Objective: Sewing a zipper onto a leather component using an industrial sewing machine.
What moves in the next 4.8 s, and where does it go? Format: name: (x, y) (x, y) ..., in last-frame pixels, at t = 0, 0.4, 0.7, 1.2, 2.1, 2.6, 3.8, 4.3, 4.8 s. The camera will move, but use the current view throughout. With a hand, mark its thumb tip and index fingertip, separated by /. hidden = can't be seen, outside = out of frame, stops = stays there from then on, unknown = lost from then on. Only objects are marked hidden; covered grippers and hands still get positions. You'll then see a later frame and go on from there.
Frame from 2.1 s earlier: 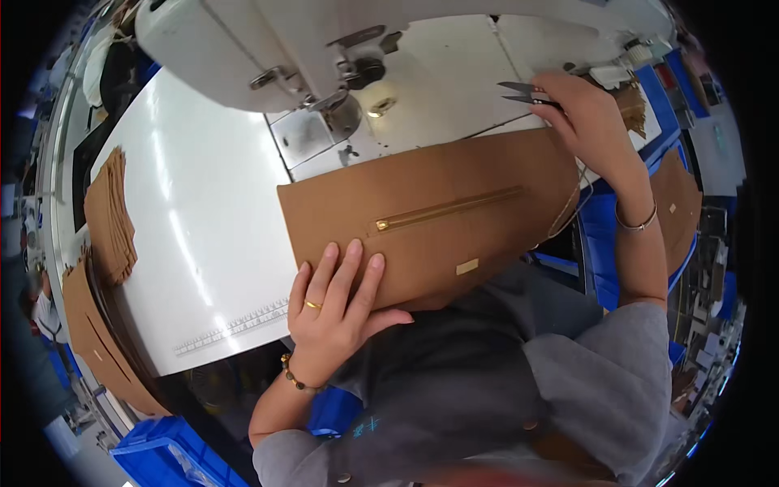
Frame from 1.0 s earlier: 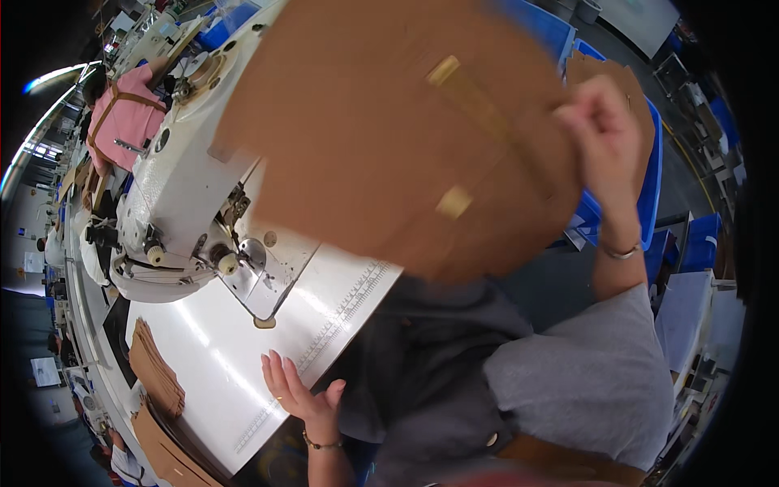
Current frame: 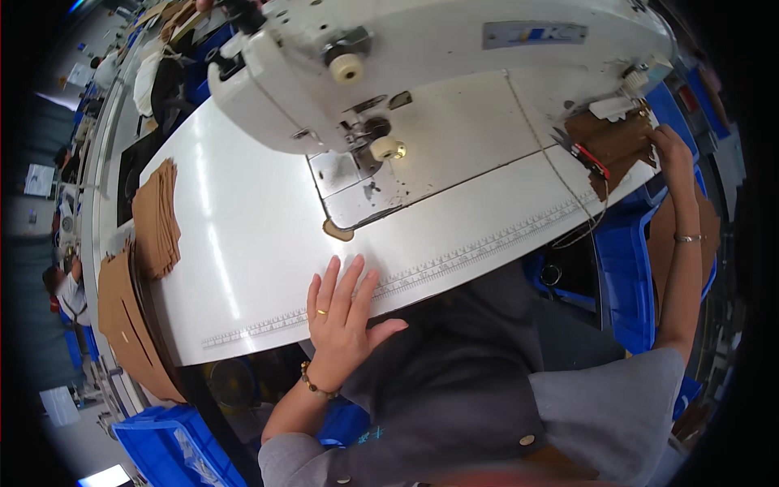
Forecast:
brown zipper with gold teeth: hidden (652, 193) (512, 209) (405, 154) (465, 282) (473, 277) stops
left hand: (405, 319)/(364, 270) (349, 243)/(337, 209) (340, 162)/(343, 138) (347, 183)/(347, 151) (333, 287)/(330, 272) (344, 270)/(334, 259) (344, 365)/(346, 342) (355, 237)/(359, 198) (375, 185)/(365, 149)
right hand: (655, 143)/(651, 131) (658, 162)/(664, 148) (502, 207)/(499, 193) (417, 157)/(417, 145) (474, 261)/(448, 252) (479, 259)/(465, 248) (476, 259)/(464, 244) stops

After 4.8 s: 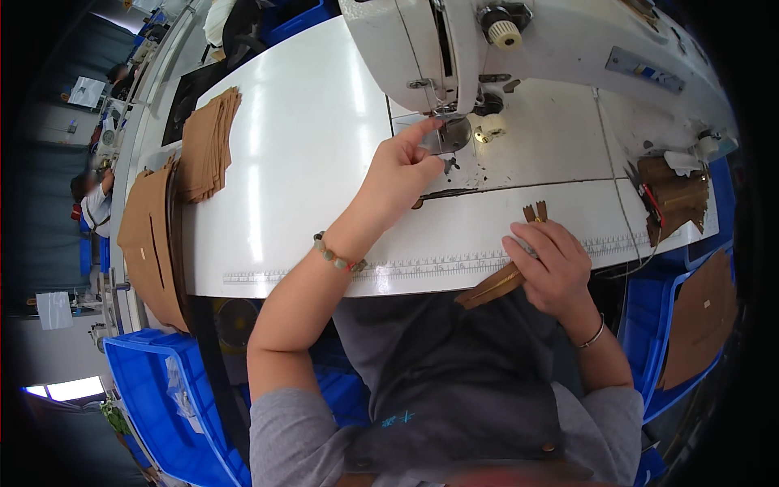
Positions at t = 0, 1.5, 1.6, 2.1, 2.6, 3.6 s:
left hand: (443, 160)/(439, 124) (437, 126)/(433, 125) (438, 128)/(432, 127) (439, 129)/(433, 125) (439, 122)/(433, 122) (408, 143)/(408, 119)

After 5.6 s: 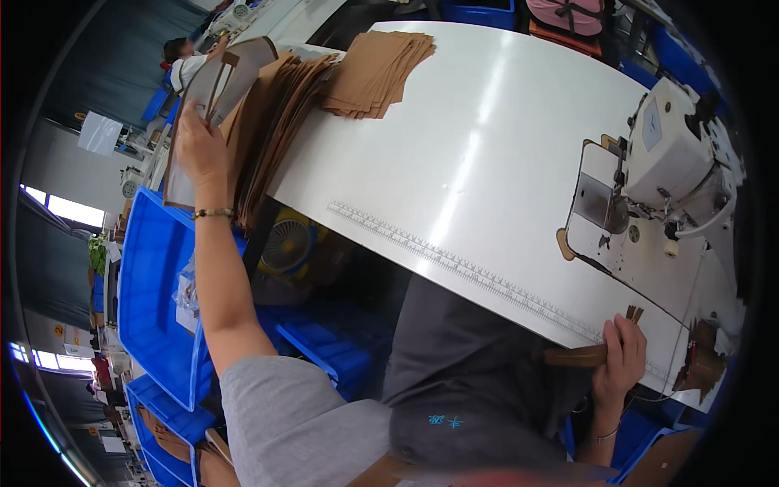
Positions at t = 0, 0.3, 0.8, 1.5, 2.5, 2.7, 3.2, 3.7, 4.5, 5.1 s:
brown zipper with gold teeth: (598, 353) (571, 371) (521, 280) (521, 277) (516, 277) (516, 275) (514, 275) (512, 277) (576, 335) (570, 350)
slotted brown panel with white backing: (217, 112) (384, 122) (463, 205) (448, 212) (449, 207) (435, 202) (430, 203) (400, 180) (254, 123) (254, 123)
left hand: (210, 126)/(199, 103) (342, 140)/(343, 58) (453, 262)/(447, 194) (358, 251)/(368, 231) (425, 178)/(414, 142) (412, 172)/(399, 142) (397, 166)/(389, 162) (324, 126)/(305, 129) (338, 101)/(329, 103) (353, 80)/(349, 82)
right hand: (610, 345)/(611, 323) (575, 349)/(578, 336) (525, 287)/(529, 235) (527, 282)/(533, 239) (523, 285)/(527, 241) (523, 284)/(524, 244) (521, 280)/(521, 243) (520, 284)/(521, 253) (570, 340)/(582, 329) (570, 348)/(578, 334)

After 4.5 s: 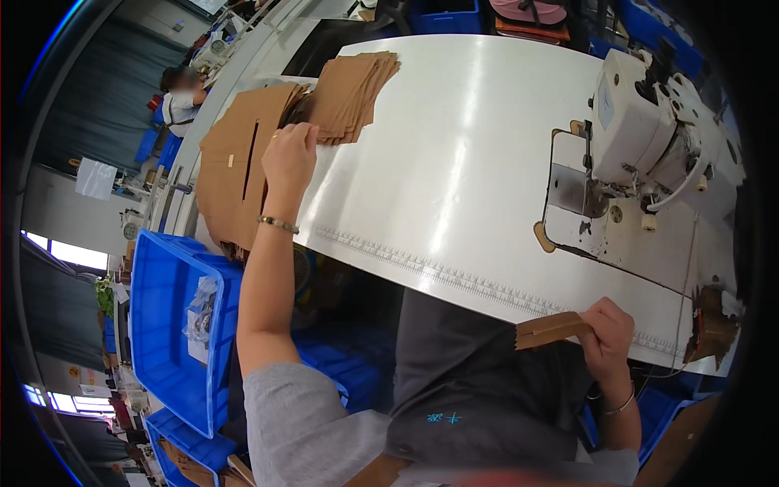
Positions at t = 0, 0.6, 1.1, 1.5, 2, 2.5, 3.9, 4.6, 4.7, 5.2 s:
brown zipper with gold teeth: (570, 324) (565, 340) (561, 337) (577, 313) (590, 333) (588, 280) stops
small brown fabric rectangle: (347, 95) (349, 92) (487, 208) (549, 286) (566, 295) stops
left hand: (314, 131)/(306, 133) (327, 107)/(324, 109) (452, 208)/(469, 197) (527, 314)/(542, 297) (527, 314)/(542, 307) (562, 193)/(563, 171) (566, 230)/(566, 184) (576, 239)/(572, 182) (574, 238)/(571, 187) (577, 218)/(574, 172)
right hand: (564, 330)/(575, 317) (566, 338)/(571, 323) (563, 337)/(571, 317) (589, 306)/(582, 284) (596, 317)/(600, 302) (593, 269)/(586, 261) (599, 281)/(592, 253) (596, 279)/(596, 249) stops

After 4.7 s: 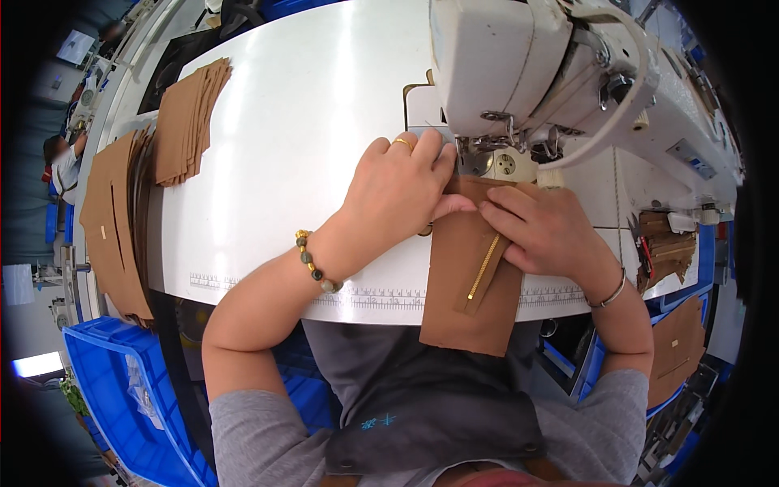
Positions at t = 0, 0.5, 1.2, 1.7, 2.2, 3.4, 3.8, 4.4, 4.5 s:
brown zipper with gold teeth: (495, 243) (494, 246) (487, 247) (479, 243) (478, 243) (482, 231) (485, 212) (494, 264) (494, 289)
small brown fabric rectangle: (476, 264) (476, 267) (478, 263) (473, 263) (472, 262) (476, 260) (480, 245) (485, 239) (485, 239)
left hand: (461, 204)/(443, 146) (459, 180)/(443, 128) (453, 211)/(419, 204) (430, 241)/(439, 215) (427, 236)/(438, 215) (445, 234)/(458, 186) (446, 209)/(457, 164) (431, 333)/(446, 310) (431, 336)/(446, 314)
right hand: (501, 242)/(492, 212) (504, 243)/(495, 216) (504, 227)/(486, 202) (488, 225)/(477, 204) (488, 230)/(468, 198) (493, 216)/(478, 189) (500, 196)/(476, 166) (491, 272)/(465, 254) (485, 307)/(462, 287)

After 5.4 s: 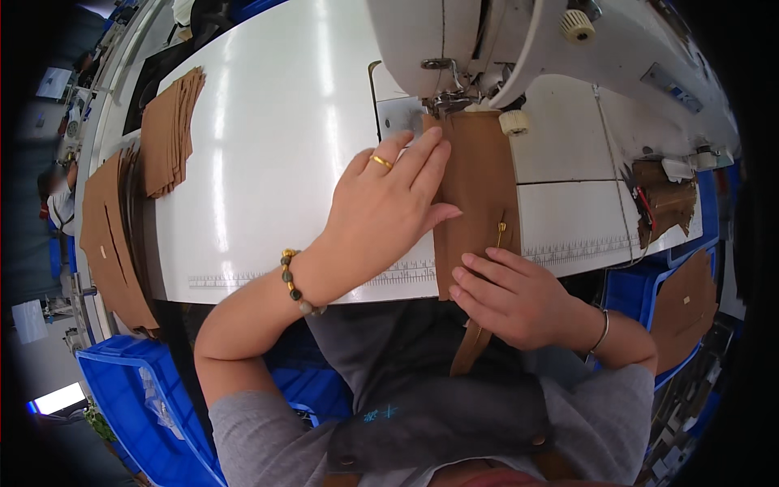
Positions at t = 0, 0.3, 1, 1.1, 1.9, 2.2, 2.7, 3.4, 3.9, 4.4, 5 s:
brown zipper with gold teeth: (489, 293) (518, 275) (478, 196) (482, 194) (467, 202) (466, 204) (452, 207) (461, 210) (458, 204) (465, 197) (464, 195)
left hand: (438, 212)/(439, 157) (446, 225)/(445, 152) (449, 228)/(438, 147) (451, 229)/(438, 150) (439, 228)/(435, 162) (436, 227)/(434, 157) (430, 225)/(439, 140) (436, 234)/(439, 157) (438, 218)/(435, 148) (441, 210)/(441, 141) (438, 211)/(440, 138)
right hand: (478, 315)/(461, 292) (523, 255)/(506, 224) (486, 183)/(468, 162) (488, 182)/(469, 161) (469, 175)/(457, 153) (469, 181)/(456, 151) (467, 187)/(454, 153) (476, 200)/(460, 153) (473, 201)/(457, 146) (480, 195)/(465, 141) (478, 191)/(463, 138)

